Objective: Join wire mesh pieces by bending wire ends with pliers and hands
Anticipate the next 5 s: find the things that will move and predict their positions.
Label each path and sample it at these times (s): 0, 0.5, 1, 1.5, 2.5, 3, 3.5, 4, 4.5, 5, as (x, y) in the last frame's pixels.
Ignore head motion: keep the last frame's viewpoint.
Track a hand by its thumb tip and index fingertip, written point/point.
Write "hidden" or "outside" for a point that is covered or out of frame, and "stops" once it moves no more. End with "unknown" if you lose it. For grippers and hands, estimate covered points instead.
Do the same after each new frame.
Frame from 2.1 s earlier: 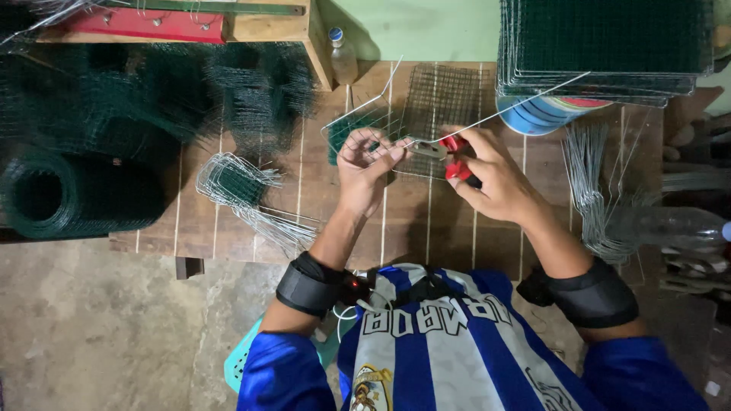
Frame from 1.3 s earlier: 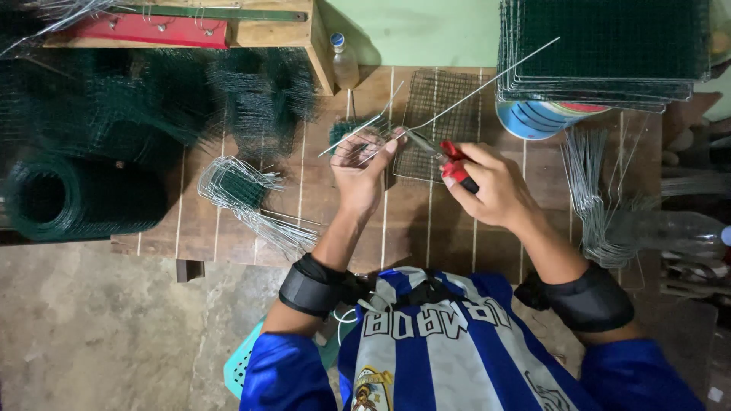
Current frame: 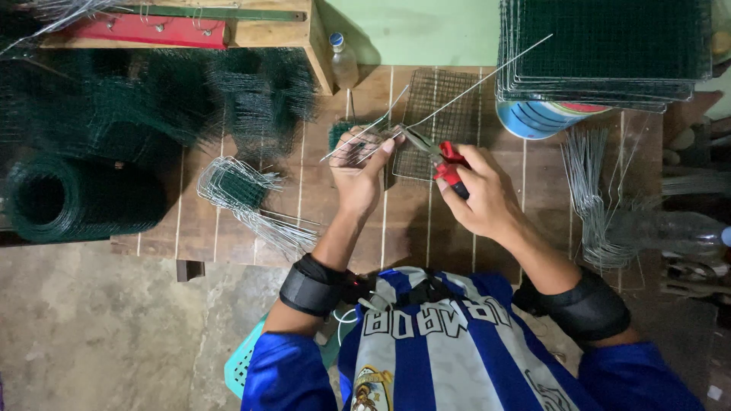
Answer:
red-handled needle-nose pliers: (443, 161) (445, 167) (445, 167) (446, 161) (445, 168) (444, 172) (464, 138) (449, 129) (452, 129) (438, 164)
bent wire frame with mesh piece: (375, 137) (374, 138) (372, 133) (363, 121) (369, 126) (374, 130) (380, 134) (406, 149) (405, 149) (378, 123)
left hand: (389, 144)/(377, 145) (391, 150)/(377, 146) (388, 146)/(376, 140) (379, 143)/(364, 122) (384, 150)/(372, 123) (389, 153)/(373, 140) (392, 149)/(375, 140) (407, 154)/(397, 150) (410, 156)/(405, 149) (385, 136)/(378, 128)
right hand: (440, 185)/(442, 168) (440, 188)/(440, 177) (442, 192)/(435, 170) (444, 186)/(437, 168) (446, 194)/(436, 191) (446, 196)/(439, 191) (447, 159)/(438, 155) (440, 137)/(431, 129) (439, 141)/(435, 138) (440, 183)/(423, 171)

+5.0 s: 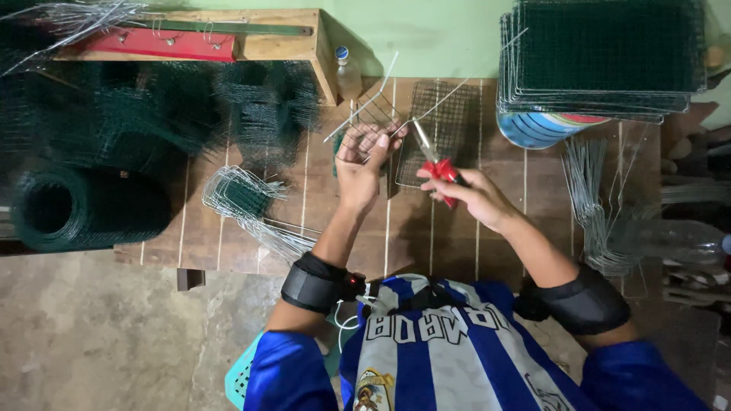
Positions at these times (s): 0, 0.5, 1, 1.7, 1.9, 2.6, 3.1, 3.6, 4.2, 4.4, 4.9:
red-handled needle-nose pliers: (436, 166) (435, 170) (432, 172) (440, 178) (442, 179) (443, 183) (442, 181) (444, 184) (441, 172) (465, 150) (476, 128)
bent wire frame with mesh piece: (377, 126) (374, 126) (377, 129) (382, 145) (385, 147) (393, 164) (387, 141) (393, 164) (370, 122) (360, 121) (413, 135)
left hand: (384, 138)/(377, 131) (382, 140)/(376, 131) (384, 145)/(378, 137) (386, 154)/(380, 146) (388, 156)/(382, 151) (390, 161)/(394, 163) (393, 153)/(392, 143) (389, 164)/(395, 162) (379, 143)/(372, 127) (364, 136)/(363, 121) (414, 150)/(410, 136)
right hand: (437, 184)/(421, 173) (442, 188)/(420, 176) (440, 192)/(415, 193) (446, 198)/(434, 206) (447, 198)/(433, 208) (449, 202)/(434, 211) (449, 201)/(428, 205) (450, 202)/(438, 214) (440, 200)/(428, 191) (454, 173)/(446, 165) (445, 145)/(444, 142)

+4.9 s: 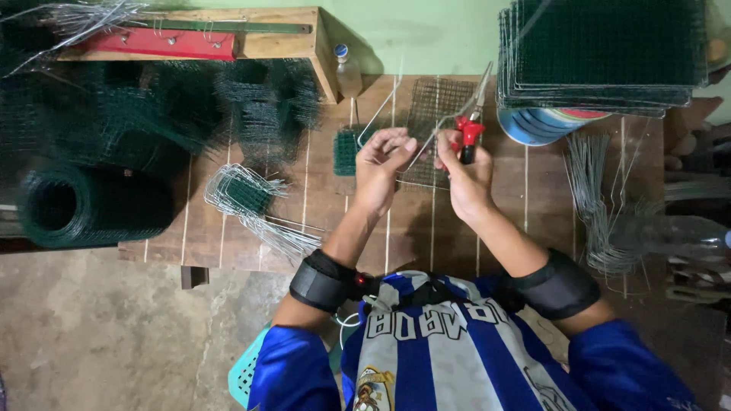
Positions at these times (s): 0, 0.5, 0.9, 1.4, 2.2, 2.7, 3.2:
red-handled needle-nose pliers: (472, 124) (477, 121) (459, 142) (451, 152) (446, 169) (444, 170) (446, 178)
bent wire frame with mesh piece: (409, 131) (426, 128) (378, 106) (379, 109) (382, 111) (383, 117) (406, 129)
left hand: (410, 146)/(406, 133) (410, 153)/(412, 146) (378, 127)/(377, 111) (376, 127)/(374, 112) (383, 134)/(380, 117) (378, 137)/(377, 118) (388, 146)/(394, 128)
right hand: (441, 141)/(440, 138) (443, 136)/(447, 133) (453, 165)/(450, 156) (447, 177)/(462, 161) (440, 187)/(450, 180) (440, 195)/(436, 177) (441, 203)/(432, 184)

